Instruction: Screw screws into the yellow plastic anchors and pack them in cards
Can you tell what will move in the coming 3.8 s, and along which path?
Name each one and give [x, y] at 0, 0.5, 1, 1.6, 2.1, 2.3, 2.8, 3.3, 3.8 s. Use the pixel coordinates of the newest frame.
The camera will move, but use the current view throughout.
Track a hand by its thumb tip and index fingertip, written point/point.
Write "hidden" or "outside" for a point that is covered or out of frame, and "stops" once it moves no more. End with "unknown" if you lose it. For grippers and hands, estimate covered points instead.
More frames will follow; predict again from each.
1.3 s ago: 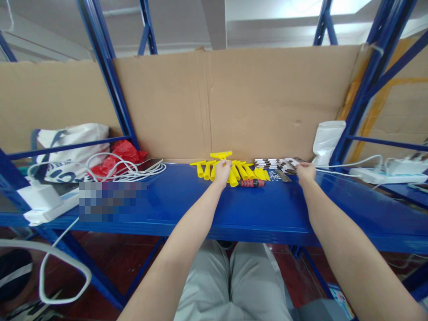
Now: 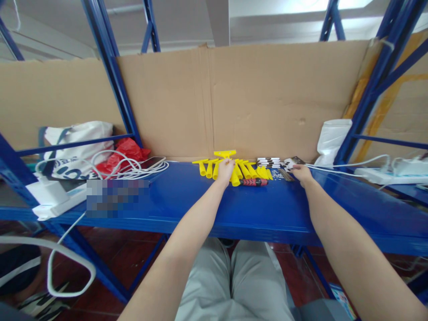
yellow T-shaped plastic handle: [229, 166] [228, 164] [231, 167] [232, 174] stops
red and black screwdriver: [252, 182] [252, 182] [252, 182] [251, 182] [267, 165] [272, 157] stops
left hand: [233, 162]/[234, 164] [234, 160]/[230, 163] [235, 163]/[228, 153] [238, 168]/[237, 167] [240, 172]/[239, 170] stops

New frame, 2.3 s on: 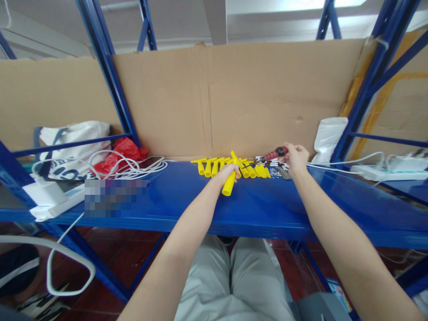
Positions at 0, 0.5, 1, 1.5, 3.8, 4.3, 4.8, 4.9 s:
right hand: [284, 142]/[289, 148] [288, 139]/[292, 147] [289, 139]/[294, 147] [289, 141]/[295, 147] [278, 143]/[280, 150] stops

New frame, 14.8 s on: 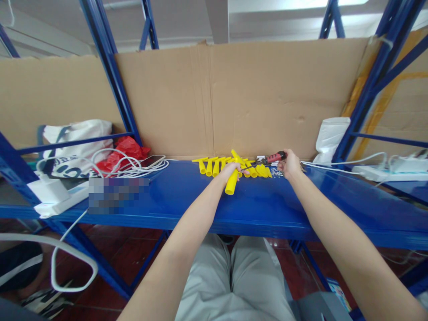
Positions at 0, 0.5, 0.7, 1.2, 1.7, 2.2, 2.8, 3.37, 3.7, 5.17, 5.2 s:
red and black screwdriver: [272, 159] [272, 159] [272, 159] [273, 159] [262, 167] [249, 176] stops
left hand: [240, 171]/[243, 167] [241, 170]/[244, 168] [241, 170]/[242, 169] [240, 171]/[240, 170] [240, 170]/[239, 169] [239, 169]/[239, 167] [243, 169]/[242, 169] [244, 167]/[243, 168] [244, 166]/[244, 166] [243, 161]/[242, 163] [243, 161]/[242, 163]

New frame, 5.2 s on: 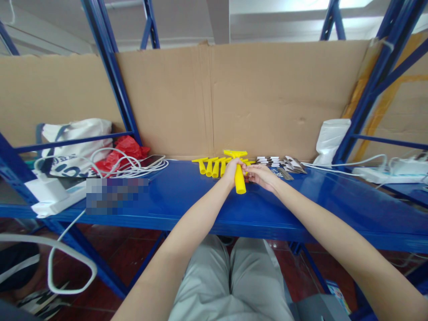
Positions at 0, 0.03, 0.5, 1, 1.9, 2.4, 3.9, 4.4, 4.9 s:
yellow T-shaped plastic handle: [238, 171] [238, 171] [239, 171] [238, 171] [236, 173] [235, 172] [244, 179] stops
left hand: [243, 162]/[242, 164] [243, 162]/[243, 164] [242, 163]/[248, 161] [243, 162]/[248, 161] [239, 165]/[244, 162] [238, 164]/[241, 161] [254, 175]/[257, 174] [251, 171]/[252, 170] [250, 172]/[251, 171]
right hand: [242, 170]/[246, 170] [242, 170]/[246, 170] [242, 169]/[245, 169] [243, 171]/[247, 171] [247, 181]/[248, 183] [250, 197]/[250, 193] [260, 160]/[255, 165] [274, 161]/[267, 162] [267, 162]/[266, 163]

